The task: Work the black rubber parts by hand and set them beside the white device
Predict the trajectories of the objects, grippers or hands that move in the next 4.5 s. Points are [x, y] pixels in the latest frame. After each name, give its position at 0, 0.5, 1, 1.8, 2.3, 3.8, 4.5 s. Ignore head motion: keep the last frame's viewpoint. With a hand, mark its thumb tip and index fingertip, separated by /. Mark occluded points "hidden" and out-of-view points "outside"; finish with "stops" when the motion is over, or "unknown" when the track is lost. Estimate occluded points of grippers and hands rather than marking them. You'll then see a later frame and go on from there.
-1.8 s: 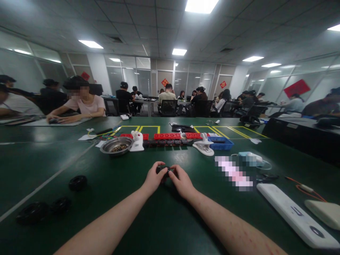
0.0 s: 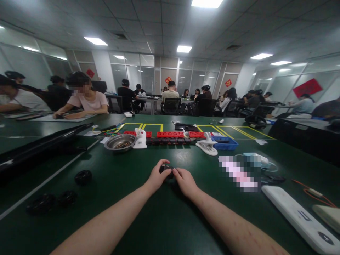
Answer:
left hand: [170, 170]/[169, 163] [168, 163]/[167, 165] [169, 165]/[169, 162] [168, 166]/[168, 162] [171, 169]/[170, 164] [169, 164]/[168, 164] [167, 162]/[168, 161]
right hand: [173, 169]/[174, 178] [171, 178]/[170, 165] [172, 172]/[173, 172] [172, 174]/[172, 170] [174, 169]/[175, 172] [170, 177]/[170, 163] [171, 175]/[172, 166]

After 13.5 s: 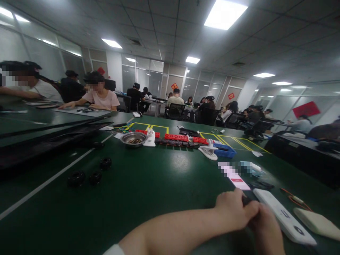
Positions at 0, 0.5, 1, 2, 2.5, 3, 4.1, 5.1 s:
black rubber ring: [248, 203] [258, 220] [254, 219] [255, 203] hidden hidden [249, 202] [249, 202]
black rubber ring: [106, 164] [106, 164] [106, 164] [106, 164] [102, 162] [147, 164] [175, 172] [176, 173]
left hand: [257, 201]/[246, 201] [259, 209]/[257, 225] [242, 203]/[250, 219] [181, 207]/[181, 186] unknown

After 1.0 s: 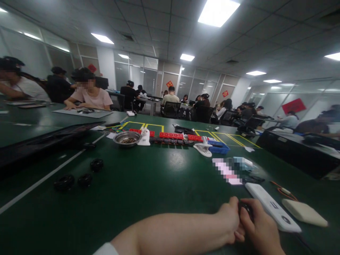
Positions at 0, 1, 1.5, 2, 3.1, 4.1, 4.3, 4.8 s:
black rubber ring: [245, 211] [246, 196] hidden hidden [240, 196] stops
black rubber ring: [97, 165] [97, 165] [93, 164] [141, 164] [169, 170] [170, 171] [169, 169] [165, 171]
left hand: [234, 197]/[241, 212] [175, 204]/[176, 184] unknown
right hand: [239, 207]/[240, 203] [233, 184]/[238, 177] [97, 163]/[88, 154] [138, 165]/[136, 160] unknown

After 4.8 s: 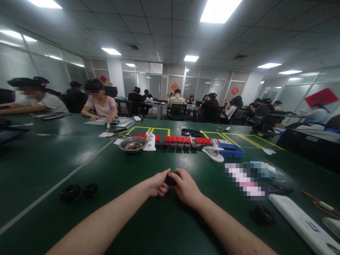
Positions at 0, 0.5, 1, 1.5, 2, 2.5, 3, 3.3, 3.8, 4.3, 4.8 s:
left hand: [170, 167]/[168, 182] [173, 172]/[173, 172] [171, 167]/[172, 176] [178, 181]/[174, 172] [174, 175]/[172, 174] [180, 186]/[177, 173] [177, 180]/[174, 171] [177, 182]/[175, 170] [177, 181]/[174, 171] [177, 180]/[174, 170] [176, 177]/[172, 172]
right hand: [175, 185]/[170, 174] [183, 168]/[179, 182] [177, 181]/[174, 171] [184, 169]/[181, 181] [174, 180]/[174, 172] [181, 170]/[180, 182] [177, 178]/[175, 169] [183, 169]/[180, 174] [178, 175]/[176, 176] [182, 172]/[179, 173] [176, 178]/[175, 173]

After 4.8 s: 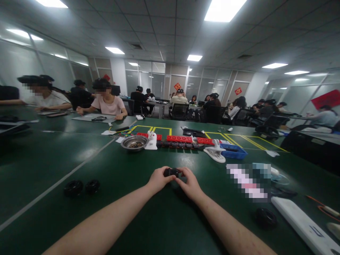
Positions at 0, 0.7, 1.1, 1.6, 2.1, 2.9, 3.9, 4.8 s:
left hand: [176, 176]/[173, 171] [178, 183]/[176, 171] [176, 176]/[173, 172] [178, 182]/[175, 171] [174, 173]/[173, 171] [178, 183]/[176, 170] stops
right hand: [176, 177]/[176, 172] [179, 172]/[180, 183] [176, 183]/[177, 171] [180, 171]/[180, 180] [176, 181]/[176, 171] [180, 171]/[179, 180] stops

